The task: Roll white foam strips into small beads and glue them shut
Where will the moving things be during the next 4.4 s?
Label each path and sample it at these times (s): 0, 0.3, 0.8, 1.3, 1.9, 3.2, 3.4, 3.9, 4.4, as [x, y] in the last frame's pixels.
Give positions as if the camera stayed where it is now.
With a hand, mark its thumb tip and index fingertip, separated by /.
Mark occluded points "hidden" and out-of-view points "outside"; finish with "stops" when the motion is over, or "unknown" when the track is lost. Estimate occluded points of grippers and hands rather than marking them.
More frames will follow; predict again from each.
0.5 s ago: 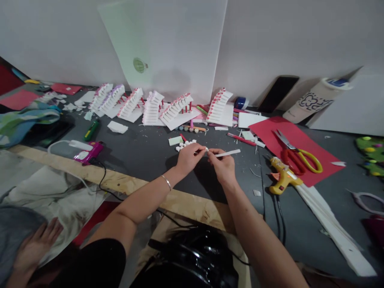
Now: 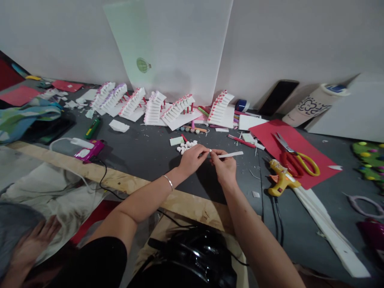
narrow white foam strip: [227, 155] [226, 155] [223, 157] [226, 155] [220, 149] [209, 150] [210, 150] [209, 149] [211, 151]
right hand: [211, 152]/[210, 153] [209, 152]/[209, 153] [208, 153]/[207, 155] [210, 151]/[210, 153] [223, 145]/[220, 148] [212, 152]/[208, 155] stops

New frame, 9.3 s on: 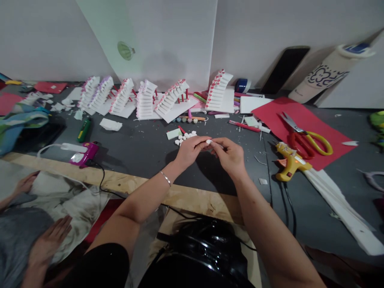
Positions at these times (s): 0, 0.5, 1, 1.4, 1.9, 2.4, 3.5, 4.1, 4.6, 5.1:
left hand: [208, 143]/[211, 141] [207, 141]/[209, 140] [210, 143]/[206, 143] [214, 147]/[204, 146] [212, 148]/[214, 144] [210, 142]/[209, 142] [211, 148]/[214, 143] [212, 146]/[212, 142] [213, 147]/[207, 144] [210, 144]/[204, 140]
right hand: [211, 142]/[209, 144] [214, 143]/[212, 140] [210, 143]/[209, 144] [211, 144]/[209, 145] [210, 144]/[211, 146] [211, 144]/[209, 146] [208, 147]/[208, 147] [212, 144]/[212, 145] [212, 142]/[211, 142] [286, 159]/[291, 174]

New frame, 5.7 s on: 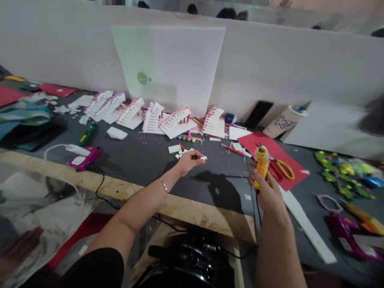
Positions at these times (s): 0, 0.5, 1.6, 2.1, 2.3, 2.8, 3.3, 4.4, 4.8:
yellow hot glue gun: [262, 162] [243, 152] [228, 169] [227, 169] [226, 169] [228, 169] [226, 170] [229, 162] [230, 159]
right hand: [252, 171]/[250, 166] [245, 162]/[238, 160] [216, 176]/[221, 174] stops

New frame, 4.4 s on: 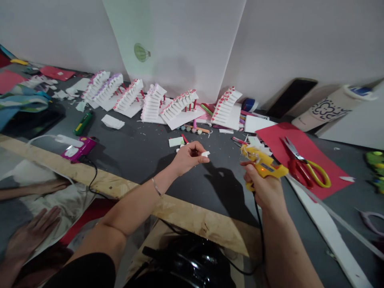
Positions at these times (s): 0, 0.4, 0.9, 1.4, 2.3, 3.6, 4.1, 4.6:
narrow white foam strip: [205, 154] [205, 160] [207, 165] [206, 164] [209, 168] [210, 159] [210, 157] [179, 143]
left hand: [212, 163]/[202, 156] [217, 168]/[202, 160] [219, 171]/[204, 165] [218, 170]/[203, 165] [214, 167]/[209, 168] [214, 163]/[212, 159] [214, 160]/[212, 155] [190, 141]/[188, 142]

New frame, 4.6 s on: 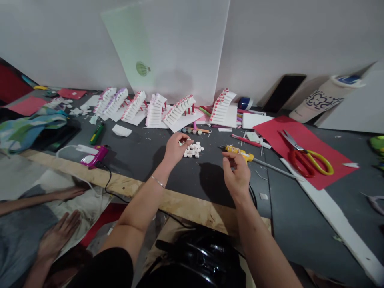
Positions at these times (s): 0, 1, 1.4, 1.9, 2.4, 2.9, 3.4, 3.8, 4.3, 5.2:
yellow hot glue gun: [239, 154] [238, 157] [262, 161] [271, 163] [271, 163] [271, 163] [271, 163] [271, 163] [276, 164] [284, 168]
white foam offcut: [122, 130] [122, 130] [122, 130] [122, 130] [122, 130] [122, 130] [125, 128] [171, 172] [230, 153] [223, 152]
left hand: [191, 141]/[189, 142] [171, 136]/[163, 123] [173, 137]/[167, 129] [174, 141]/[179, 139] [186, 144]/[190, 142] [156, 134]/[138, 124] [133, 124]/[127, 127] [174, 173]/[176, 169] [234, 159]/[234, 142] [220, 169]/[215, 145]
right hand: [226, 159]/[222, 156] [237, 176]/[241, 164] [266, 181]/[270, 167] [245, 169]/[243, 162] [241, 205]/[241, 202] [295, 229]/[303, 215] [285, 212]/[290, 203] [272, 187]/[275, 176] [278, 178]/[283, 181] [229, 153]/[223, 144]

